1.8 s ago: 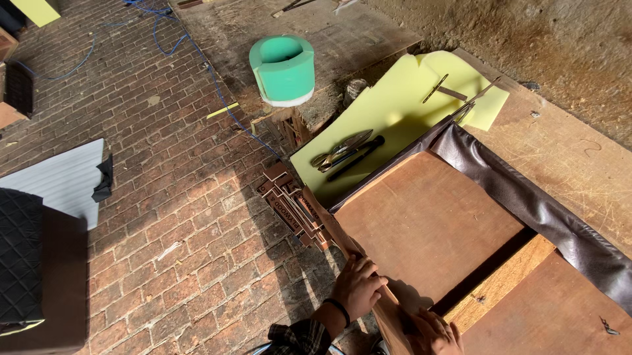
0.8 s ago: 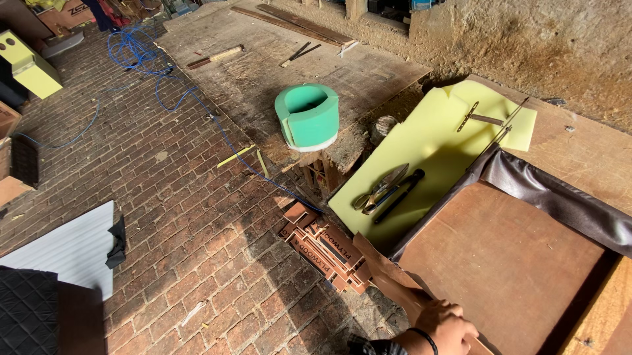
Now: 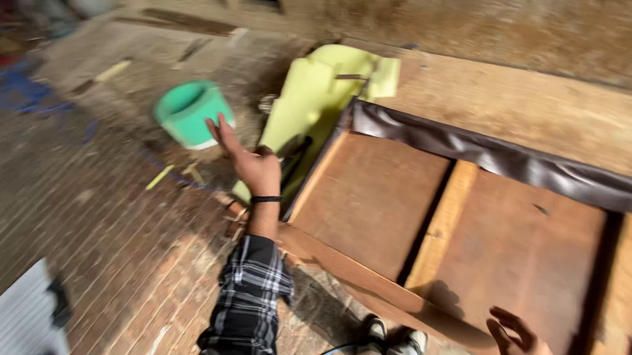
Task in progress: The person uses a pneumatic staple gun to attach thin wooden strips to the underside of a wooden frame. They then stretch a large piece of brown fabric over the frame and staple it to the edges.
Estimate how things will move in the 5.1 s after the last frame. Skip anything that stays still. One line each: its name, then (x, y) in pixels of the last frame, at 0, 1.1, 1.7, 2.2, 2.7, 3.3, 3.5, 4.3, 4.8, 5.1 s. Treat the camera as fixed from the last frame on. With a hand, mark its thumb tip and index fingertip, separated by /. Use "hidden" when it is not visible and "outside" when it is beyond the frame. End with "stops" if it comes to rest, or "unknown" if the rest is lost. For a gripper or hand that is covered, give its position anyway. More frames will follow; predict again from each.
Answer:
large brown fabric sheet: (395, 301) (395, 301) outside outside outside outside outside outside outside outside
left hand: (257, 151)/(218, 112) outside outside outside outside outside outside outside outside outside
right hand: (488, 312)/(493, 298) outside outside outside outside outside outside outside outside outside

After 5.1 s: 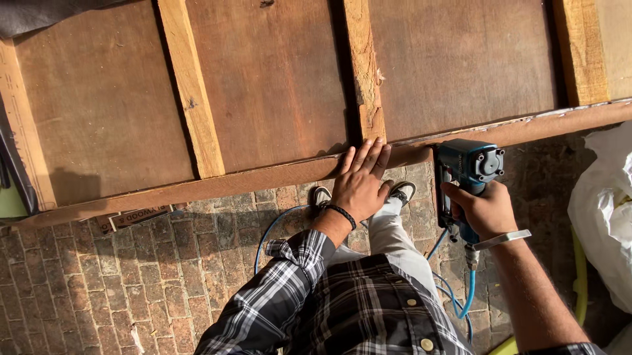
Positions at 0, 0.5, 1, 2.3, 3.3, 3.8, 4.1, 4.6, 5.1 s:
blue pneumatic staple gun: (469, 172) (432, 168) (391, 167) (190, 175) (48, 172) (12, 175) (13, 176) outside outside
large brown fabric sheet: (321, 170) (316, 167) (332, 160) (247, 159) (81, 150) (12, 149) (24, 142) (301, 123) (301, 123)
left hand: (389, 184)/(384, 143) (366, 182)/(369, 145) (311, 186)/(294, 149) (159, 200)/(154, 163) (47, 194)/(39, 160) outside outside outside outside
right hand: (446, 187)/(454, 201) (417, 183)/(422, 191) (379, 187)/(389, 201) (178, 195)/(196, 204) (41, 190)/(50, 194) (5, 193)/(19, 201) (5, 195)/(20, 205) outside outside

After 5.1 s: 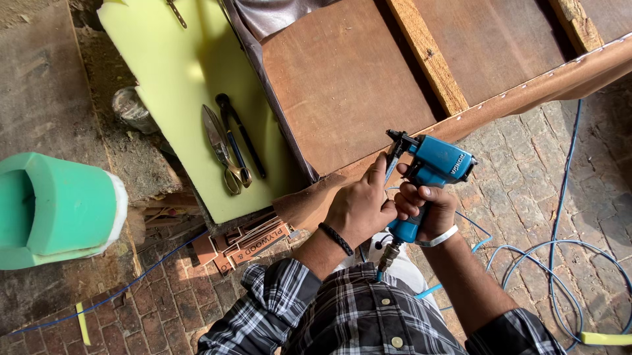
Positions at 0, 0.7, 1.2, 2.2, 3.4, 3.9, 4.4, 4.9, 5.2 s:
blue pneumatic staple gun: (432, 166) (467, 118) (362, 129) (249, 187) (191, 182) (246, 162) (298, 171) (349, 151) (383, 164)
long strip of metal staples: hidden hidden hidden hidden outside (210, 152) (213, 154) (248, 171) (308, 187)
short strip of metal staples: hidden hidden hidden hidden hidden (204, 142) (201, 140) (219, 164) (219, 164)
left hand: (385, 202)/(377, 152) (389, 165)/(395, 163) (281, 137)/(289, 141) (67, 192)/(75, 202) (1, 173)/outside (215, 148)/(213, 153) (209, 145)/(210, 145) (237, 179)/(246, 157) (309, 186)/(313, 168)
right hand: (424, 190)/(400, 167) (464, 136)/(446, 134) (357, 158)/(351, 146) (247, 212)/(261, 206) (180, 208)/(186, 193) (235, 190)/(233, 173) (286, 199)/(279, 182) (353, 169)/(327, 161) (392, 181)/(365, 177)

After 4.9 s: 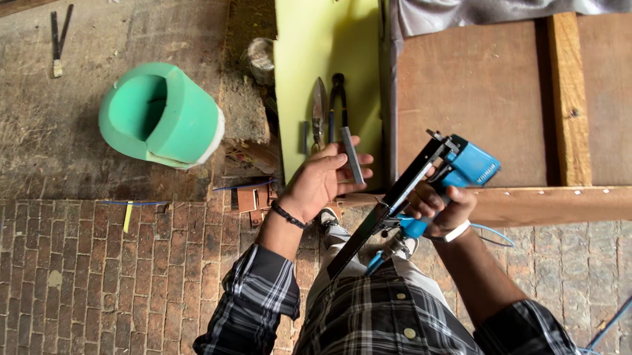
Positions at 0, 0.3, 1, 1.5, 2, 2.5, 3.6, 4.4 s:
blue pneumatic staple gun: (456, 173) (489, 197) (499, 196) (498, 198) (518, 192) (495, 176) (470, 166) (475, 170)
long strip of metal staples: (353, 156) (404, 191) (455, 196) (469, 200) hidden hidden hidden hidden
left hand: (341, 159)/(355, 144) (407, 190)/(414, 176) (451, 211)/(459, 186) (456, 216)/(454, 175) (396, 226)/(408, 211) (387, 175)/(400, 169) (405, 178)/(432, 179) (408, 173)/(438, 177)
right hand: (454, 191)/(429, 174) (491, 217)/(464, 202) (495, 217)/(469, 203) (498, 219)/(471, 206) (515, 206)/(490, 191) (490, 193)/(467, 176) (464, 188)/(432, 181) (466, 185)/(437, 180)

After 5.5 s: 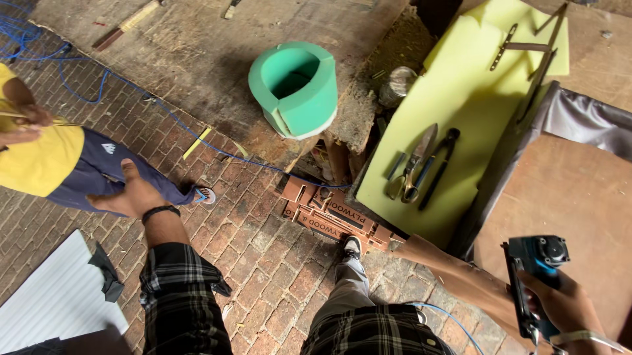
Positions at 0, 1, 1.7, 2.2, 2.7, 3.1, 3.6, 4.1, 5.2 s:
blue pneumatic staple gun: (535, 264) (559, 346) outside outside outside outside outside outside outside
thin yellowish wooden strip: hidden (540, 207) outside outside outside outside outside outside outside
pair of thin yellowish wooden strips: hidden (528, 205) outside outside stops
left hand: (128, 165)/(87, 196) (484, 210)/(488, 190) outside outside outside outside outside outside outside
right hand: (521, 273)/(527, 285) outside outside outside outside outside outside outside outside

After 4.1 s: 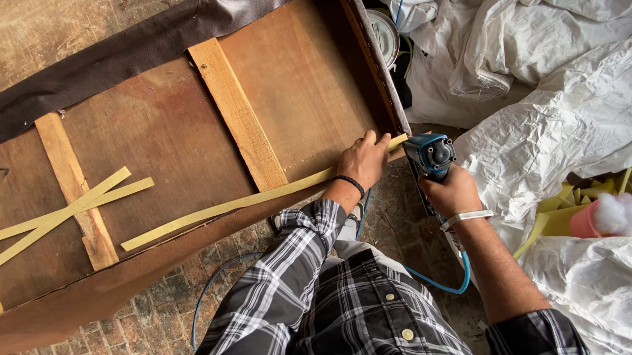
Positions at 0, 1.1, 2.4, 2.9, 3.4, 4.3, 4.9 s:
blue pneumatic staple gun: (430, 160) (399, 166) (338, 190) (327, 191) (302, 201) (283, 202) (265, 208)
thin yellowish wooden strip: (267, 195) (274, 193) (254, 208) (258, 206) (257, 200) (260, 193) (260, 189)
left hand: (384, 155)/(386, 135) (357, 163)/(360, 153) (311, 187)/(313, 173) (278, 203)/(276, 190) (277, 199)/(275, 186) (253, 205)/(252, 193) (230, 211)/(229, 199)
right hand: (421, 180)/(432, 176) (394, 189)/(405, 201) (332, 212)/(341, 216) (320, 215)/(332, 224) (296, 222)/(310, 223) (273, 228)/(286, 229) (260, 229)/(273, 231)

